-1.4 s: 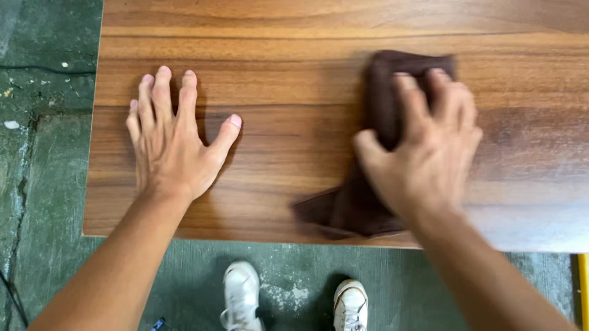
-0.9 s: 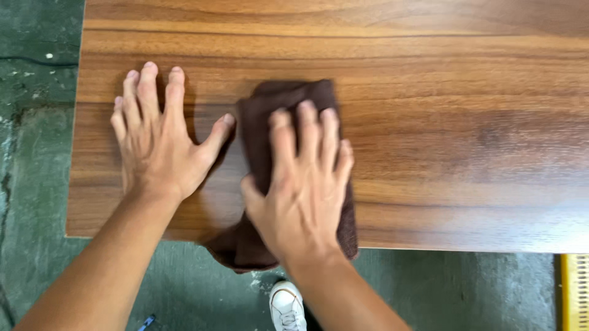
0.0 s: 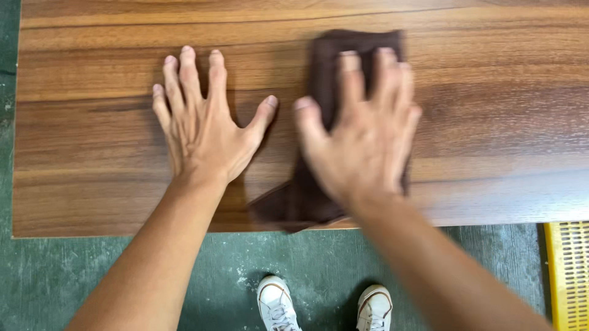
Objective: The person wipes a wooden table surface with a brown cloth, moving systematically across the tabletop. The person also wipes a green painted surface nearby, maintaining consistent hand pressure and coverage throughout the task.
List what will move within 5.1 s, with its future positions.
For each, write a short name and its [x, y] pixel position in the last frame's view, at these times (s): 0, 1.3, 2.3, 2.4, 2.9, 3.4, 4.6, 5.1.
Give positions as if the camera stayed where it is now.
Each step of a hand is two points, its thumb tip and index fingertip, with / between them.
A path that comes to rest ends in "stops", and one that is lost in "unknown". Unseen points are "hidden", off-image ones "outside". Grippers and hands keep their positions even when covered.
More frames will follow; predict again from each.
brown cloth: [339, 131] [488, 123] [506, 144] [565, 137] [479, 128] outside outside outside
left hand: [274, 101]/[216, 54] [348, 104]/[300, 54] [348, 103]/[301, 54] [349, 103]/[300, 56] [348, 106]/[300, 57] [414, 116]/[359, 67] [409, 115]/[357, 69] [520, 112]/[479, 50]
right hand: [304, 103]/[349, 56] [457, 122]/[505, 60] [474, 150]/[510, 88] [538, 137]/[585, 79] [436, 123]/[496, 65] outside [550, 94]/outside [584, 129]/outside

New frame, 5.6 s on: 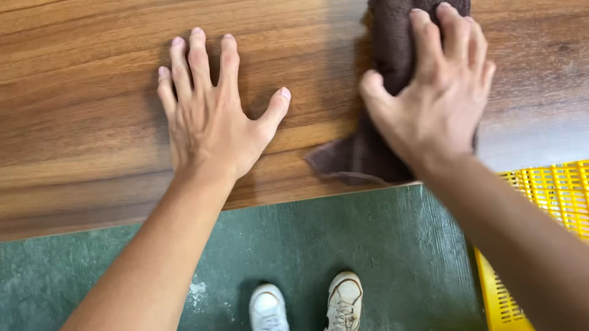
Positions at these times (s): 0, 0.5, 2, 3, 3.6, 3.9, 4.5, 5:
brown cloth: [405, 92] [351, 110] [439, 49] [504, 62] [481, 76] [562, 64] [491, 75] [577, 84]
left hand: [284, 93]/[228, 39] [279, 94]/[225, 37] [284, 91]/[228, 37] [281, 95]/[227, 42] [287, 93]/[231, 40] [342, 70]/[278, 25] [445, 70]/[377, 21] [436, 74]/[375, 26]
right hand: [372, 76]/[416, 16] [316, 117]/[333, 44] [397, 37]/outside [468, 58]/outside [453, 80]/[484, 7] [530, 49]/outside [443, 72]/[503, 6] [560, 61]/outside

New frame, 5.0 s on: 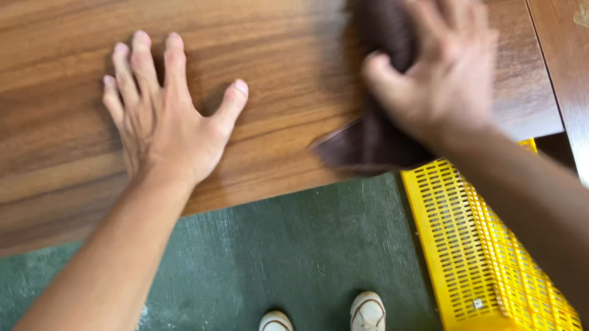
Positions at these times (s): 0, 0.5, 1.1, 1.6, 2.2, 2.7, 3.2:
brown cloth: [400, 83] [363, 87] [485, 69] [496, 68] [511, 49] [544, 83] [487, 101]
left hand: [240, 85]/[175, 40] [245, 85]/[176, 40] [247, 83]/[180, 37] [410, 64]/[343, 5] [406, 66]/[345, 6] [406, 68]/[342, 12] [406, 69]/[345, 15]
right hand: [376, 60]/[397, 5] [328, 63]/[364, 22] [455, 37]/outside [451, 63]/outside [469, 24]/outside [510, 63]/[575, 18] [455, 82]/[499, 31]

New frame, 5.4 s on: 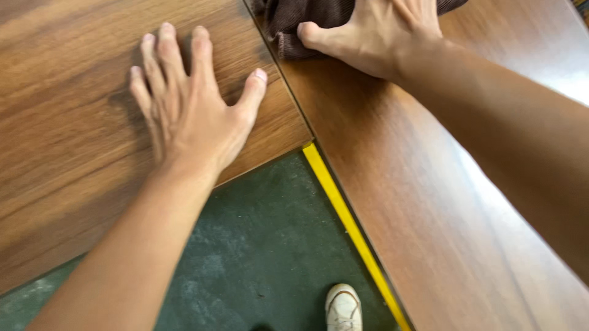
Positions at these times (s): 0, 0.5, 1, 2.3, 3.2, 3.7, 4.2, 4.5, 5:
brown cloth: hidden [388, 74] [374, 2] [442, 80] [548, 195] [547, 193] outside [573, 242] outside
left hand: [258, 72]/[199, 26] [285, 63]/[242, 12] [289, 35]/outside [374, 9]/outside [457, 101]/[453, 27] [461, 109]/[462, 35] [454, 114]/[455, 41] [448, 114]/[458, 41] [444, 116]/[458, 44]

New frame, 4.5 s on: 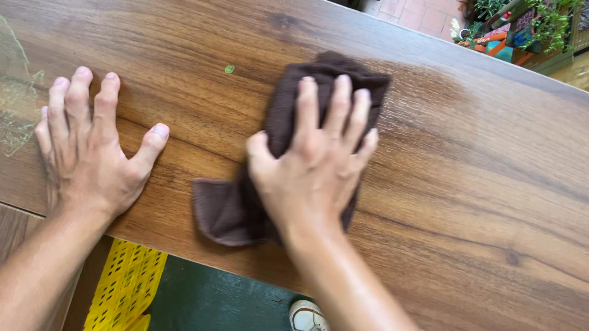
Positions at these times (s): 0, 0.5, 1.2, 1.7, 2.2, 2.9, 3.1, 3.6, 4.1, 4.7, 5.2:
brown cloth: [304, 152] [401, 169] [359, 177] [387, 179] [507, 208] outside outside outside outside outside outside
left hand: [161, 131]/[109, 78] [162, 135]/[112, 79] [269, 138]/[235, 71] [272, 139]/[236, 72] [282, 142]/[244, 75] [463, 183]/[439, 116] [464, 185]/[440, 118] [457, 189]/[433, 123] [456, 191]/[434, 127] [465, 192]/[434, 125] outside/[579, 142]
right hand: [265, 141]/[311, 82] [364, 158]/[410, 104] [324, 167]/[379, 106] [349, 161]/[412, 108] [473, 192]/[529, 143] [544, 223]/outside [563, 226]/outside [586, 243]/outside [576, 209]/outside outside outside

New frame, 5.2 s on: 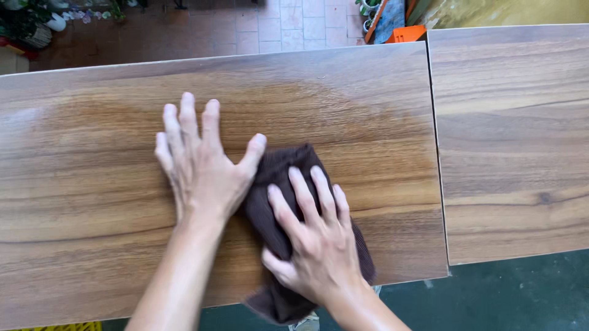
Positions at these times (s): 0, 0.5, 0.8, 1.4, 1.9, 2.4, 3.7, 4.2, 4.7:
brown cloth: [304, 232] [412, 143] [421, 203] [435, 169] [550, 150] [512, 170] outside [535, 167] outside
left hand: [259, 141]/[213, 104] [303, 153]/[252, 115] [303, 153]/[252, 114] [375, 133]/[342, 97] [449, 140]/[416, 100] [444, 145]/[419, 101] [451, 144]/[422, 104] [449, 143]/[421, 103] [536, 137]/[499, 95]
right hand: [270, 249]/[274, 190] [378, 143]/[397, 89] [388, 218]/[386, 164] [403, 165]/[434, 110] [520, 147]/[556, 96] [477, 174]/[505, 120] outside [498, 170]/[533, 114] outside

